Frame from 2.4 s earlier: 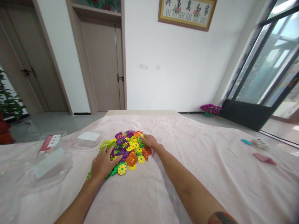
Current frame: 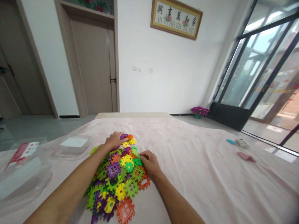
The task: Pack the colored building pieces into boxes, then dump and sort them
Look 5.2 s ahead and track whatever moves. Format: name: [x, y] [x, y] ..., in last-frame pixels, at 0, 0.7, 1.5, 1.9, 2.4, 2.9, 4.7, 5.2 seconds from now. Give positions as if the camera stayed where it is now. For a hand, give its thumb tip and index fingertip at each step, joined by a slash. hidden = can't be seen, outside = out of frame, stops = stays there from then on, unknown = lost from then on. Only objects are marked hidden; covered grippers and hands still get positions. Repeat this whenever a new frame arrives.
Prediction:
left hand: [127, 139]/[124, 135] [129, 147]/[128, 142] [126, 144]/[130, 139] unknown
right hand: [142, 157]/[139, 156] [143, 158]/[139, 157] [143, 158]/[138, 157] [143, 158]/[138, 157] [143, 158]/[139, 157] [138, 156]/[138, 151] [124, 190]/[125, 162] [122, 159]/[121, 153]

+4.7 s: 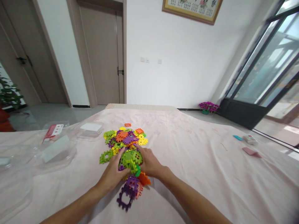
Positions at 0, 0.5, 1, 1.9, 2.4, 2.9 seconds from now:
pile of colored building pieces: [128, 159] [130, 154] [128, 155] [127, 155] [128, 154] [128, 153]
left hand: [128, 168]/[124, 148] [131, 137]/[126, 128] [116, 157]/[113, 139] [125, 147]/[118, 140] [127, 143]/[123, 136] [125, 131]/[124, 128]
right hand: [135, 167]/[135, 146] [133, 142]/[132, 137] [144, 151]/[145, 140] [132, 156]/[134, 139] [133, 154]/[132, 139] [132, 138]/[131, 133]

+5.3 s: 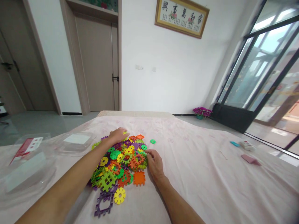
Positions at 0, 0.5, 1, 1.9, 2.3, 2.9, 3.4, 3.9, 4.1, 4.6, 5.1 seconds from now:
pile of colored building pieces: hidden [120, 166] [114, 169] [115, 174] [115, 177] [104, 191] [96, 190] [94, 188] [90, 184] [68, 192] [75, 193]
green snowflake piece: [153, 141] [153, 141] [153, 141] [153, 141] [153, 141] [153, 141] [153, 141] [143, 147] [138, 151] [119, 162] [119, 162]
right hand: [149, 154]/[146, 153] [150, 153]/[146, 152] [156, 150]/[153, 146] [153, 153]/[150, 148] [146, 153]/[144, 149] [118, 151]/[118, 157] [111, 155]/[109, 158] unknown

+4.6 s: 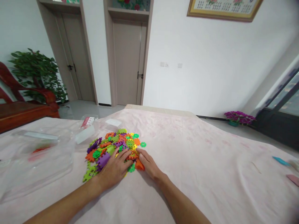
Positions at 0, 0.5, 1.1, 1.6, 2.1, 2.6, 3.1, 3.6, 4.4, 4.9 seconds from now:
pile of colored building pieces: [112, 153] [114, 155] [114, 157] [114, 157] [118, 154] [121, 158] [121, 157] [123, 157] [127, 158] [126, 159]
left hand: [129, 168]/[133, 163] [124, 155]/[126, 150] [112, 161]/[114, 147] [111, 151]/[108, 139] [138, 153]/[134, 145] [131, 143]/[131, 144] [142, 147]/[134, 143] [138, 153]/[134, 144] [133, 139]/[135, 142] [133, 142]/[126, 137]
right hand: [141, 156]/[136, 151] [145, 153]/[141, 153] [142, 155]/[139, 154] [146, 156]/[142, 153] [153, 151]/[149, 148] [156, 150]/[152, 149] [157, 149]/[152, 148] [160, 148]/[156, 147] stops

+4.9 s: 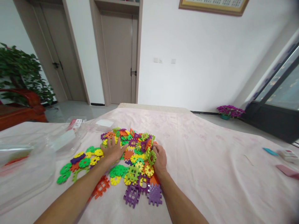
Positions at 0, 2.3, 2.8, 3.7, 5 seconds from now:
pile of colored building pieces: [119, 162] hidden [125, 165] [131, 170] [136, 162]
right hand: [154, 147]/[150, 146] [153, 147]/[149, 146] [153, 148]/[149, 147] [153, 147]/[149, 147] [159, 144]/[157, 140]

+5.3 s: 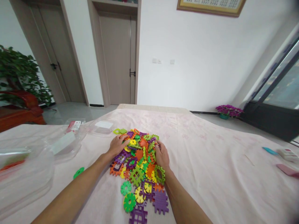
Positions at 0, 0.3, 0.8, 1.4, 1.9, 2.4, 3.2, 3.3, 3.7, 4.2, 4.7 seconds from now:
pile of colored building pieces: [140, 163] [141, 162] [140, 157] [138, 151] [139, 145] [136, 145] [136, 145] [136, 145] [138, 143] [141, 145] [135, 144]
green snowflake piece: [79, 172] [79, 172] [79, 172] [79, 172] [79, 172] [79, 172] [97, 168] [99, 167] hidden hidden hidden
left hand: [128, 141]/[128, 137] [139, 158]/[142, 144] [141, 184]/[153, 173] [135, 196]/[147, 180] [137, 153]/[142, 152] [152, 175]/[155, 173] [97, 175]/[96, 165] [105, 173]/[107, 161] [129, 144]/[125, 138] [139, 150]/[137, 139] [154, 161]/[157, 153]
right hand: [157, 145]/[156, 141] [161, 145]/[159, 140] [160, 146]/[157, 143] [162, 145]/[158, 142] [161, 145]/[157, 143] [160, 145]/[156, 143] [166, 145]/[161, 144] [165, 145]/[161, 144] [161, 146]/[159, 141] [163, 143]/[160, 138] [156, 134]/[155, 135]

